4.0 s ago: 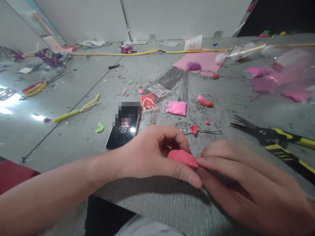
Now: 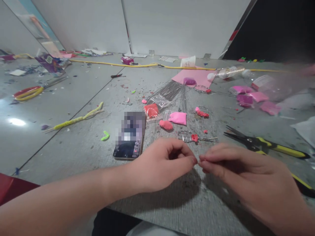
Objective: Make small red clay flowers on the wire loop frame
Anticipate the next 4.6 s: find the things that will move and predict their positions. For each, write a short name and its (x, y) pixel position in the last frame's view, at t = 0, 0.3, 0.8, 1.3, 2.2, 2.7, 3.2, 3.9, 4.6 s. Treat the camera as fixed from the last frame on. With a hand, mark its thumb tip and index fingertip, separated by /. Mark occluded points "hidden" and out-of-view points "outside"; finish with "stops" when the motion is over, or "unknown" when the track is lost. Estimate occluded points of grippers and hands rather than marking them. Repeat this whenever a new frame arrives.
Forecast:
left hand: (197, 162)/(193, 168) (202, 169)/(195, 175) (200, 169)/(195, 172) (200, 184)/(190, 187) (199, 163)/(192, 171) (139, 131)/(143, 117) unknown
right hand: (204, 163)/(206, 165) (209, 166)/(200, 170) (206, 169)/(190, 169) (196, 176)/(198, 176) (209, 165)/(203, 168) (204, 158)/(203, 158) (202, 156)/(200, 155) (200, 157)/(201, 159) (204, 187)/(204, 187)

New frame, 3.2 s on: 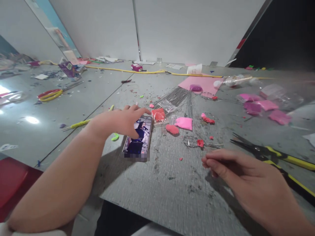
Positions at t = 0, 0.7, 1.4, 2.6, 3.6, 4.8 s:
small red clay flower bud: (181, 159) (181, 159) hidden hidden hidden (189, 159)
tiny red clay petal: (204, 161) hidden hidden (203, 176) (208, 170) (215, 163)
right hand: (207, 161)/(205, 159) (205, 161)/(206, 163) (209, 189)/(209, 189) (205, 177)/(203, 177) (204, 168)/(199, 168) (209, 163)/(207, 170)

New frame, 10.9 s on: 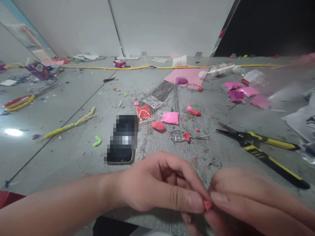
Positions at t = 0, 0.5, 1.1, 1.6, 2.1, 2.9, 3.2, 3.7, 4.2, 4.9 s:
red clay lump: (158, 126) (158, 126) (158, 126) (158, 127) (171, 149) (178, 169) (161, 140) (160, 134) (161, 137) (161, 137)
small red clay flower bud: (208, 205) (208, 209) (176, 168) (171, 166) stops
left hand: (198, 206)/(209, 201) (200, 212)/(211, 208) (174, 164)/(178, 168) (155, 134)/(164, 135) (172, 150)/(172, 143) (183, 176)/(185, 170) (161, 145)/(167, 142) (162, 146)/(171, 135) (198, 178)/(193, 178) (189, 180)/(190, 180)

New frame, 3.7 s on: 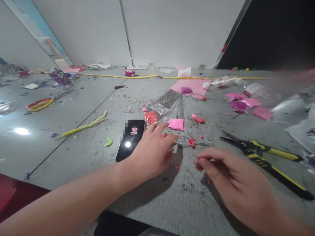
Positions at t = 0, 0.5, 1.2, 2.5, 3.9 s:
small red clay flower bud: (177, 167) (177, 167) (177, 167) (177, 167) (186, 153)
tiny red clay petal: hidden (199, 178) hidden (205, 166) hidden
left hand: (169, 149)/(177, 139) (203, 175)/(199, 176) (195, 178)/(196, 178) (165, 162)/(168, 161) (186, 156)/(183, 156)
right hand: (200, 160)/(198, 164) (203, 177)/(200, 180) (204, 179)/(189, 174) (195, 163)/(199, 164) (208, 162)/(198, 169)

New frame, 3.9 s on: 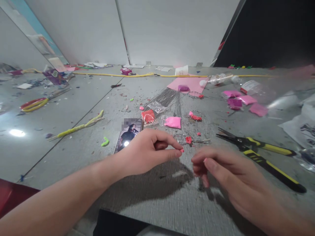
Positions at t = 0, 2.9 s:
small red clay flower bud: (182, 151) (203, 196)
left hand: (182, 153)/(179, 153) (203, 212)/(216, 202)

